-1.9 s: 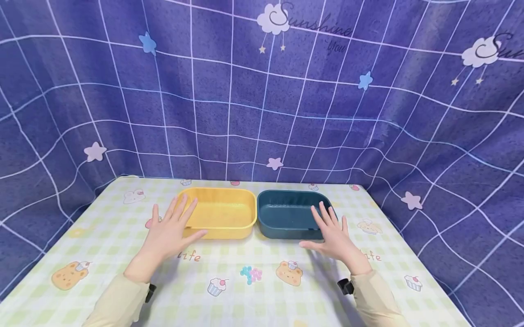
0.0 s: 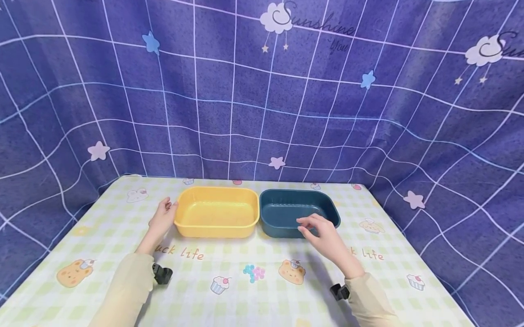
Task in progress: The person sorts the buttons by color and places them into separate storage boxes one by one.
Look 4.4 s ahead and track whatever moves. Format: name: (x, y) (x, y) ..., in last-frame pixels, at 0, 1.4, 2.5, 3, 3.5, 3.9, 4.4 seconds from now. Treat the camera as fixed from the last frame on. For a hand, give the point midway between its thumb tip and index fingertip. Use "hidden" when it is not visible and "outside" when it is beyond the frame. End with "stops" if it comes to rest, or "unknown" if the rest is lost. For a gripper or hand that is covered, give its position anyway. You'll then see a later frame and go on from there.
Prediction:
right hand: (292, 225) (268, 240) (259, 253) (257, 260) (259, 266) stops

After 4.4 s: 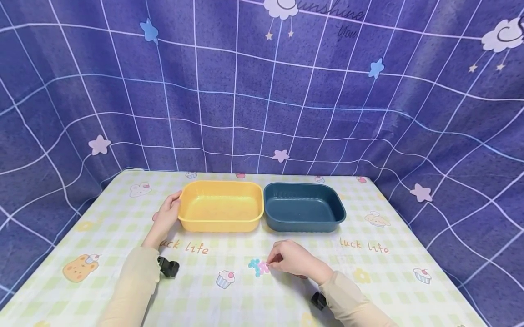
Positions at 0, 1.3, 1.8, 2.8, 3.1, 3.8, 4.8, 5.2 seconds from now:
small pink button: (268, 265) (268, 265) (268, 265) (269, 257) (271, 252) (269, 241) (261, 223) (259, 218)
right hand: (264, 265) (263, 265) (261, 267) (265, 257) (265, 251) (263, 241) (255, 225) (252, 220)

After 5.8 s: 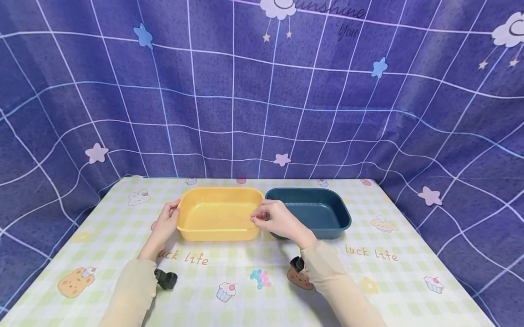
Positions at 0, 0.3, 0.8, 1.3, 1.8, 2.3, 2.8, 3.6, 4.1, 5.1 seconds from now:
small pink button: (251, 219) (247, 216) (239, 215) (232, 211) (225, 211) (224, 210) (225, 208) (225, 209) (225, 213) (226, 221)
right hand: (246, 220) (240, 217) (232, 216) (225, 212) (220, 211) (218, 210) (219, 209) (218, 208) (225, 209) (237, 217)

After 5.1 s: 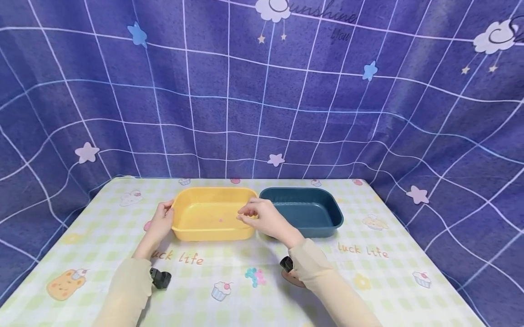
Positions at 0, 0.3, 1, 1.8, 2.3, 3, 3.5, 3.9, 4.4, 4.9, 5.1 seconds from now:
right hand: (232, 217) (237, 223) (243, 235) (250, 249) (252, 256) (252, 259) (254, 263) (256, 267) stops

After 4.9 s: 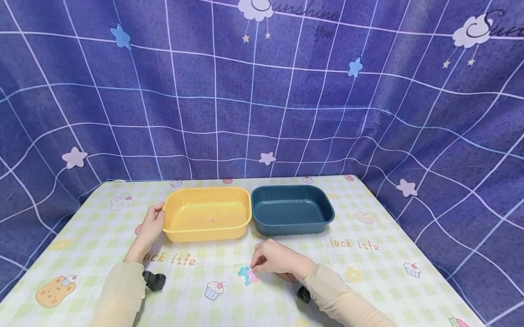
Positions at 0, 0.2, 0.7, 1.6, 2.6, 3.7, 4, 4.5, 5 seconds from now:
small pink button: (252, 270) (252, 270) (252, 270) (252, 270) (255, 262) (256, 244) (253, 242) (248, 235) (243, 229)
right hand: (247, 270) (247, 270) (247, 269) (248, 271) (249, 261) (250, 245) (247, 242) (242, 236) (237, 231)

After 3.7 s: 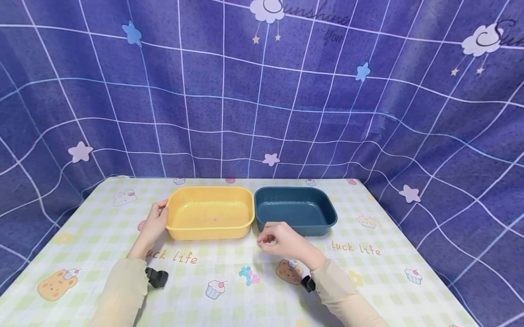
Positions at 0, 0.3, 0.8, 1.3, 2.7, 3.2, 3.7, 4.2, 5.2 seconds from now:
small pink button: (260, 244) (256, 242) (252, 235) (247, 229) (230, 212) (226, 209) (225, 209) (224, 209) (222, 213)
right hand: (253, 245) (250, 242) (245, 236) (241, 230) (224, 213) (221, 209) (220, 209) stops

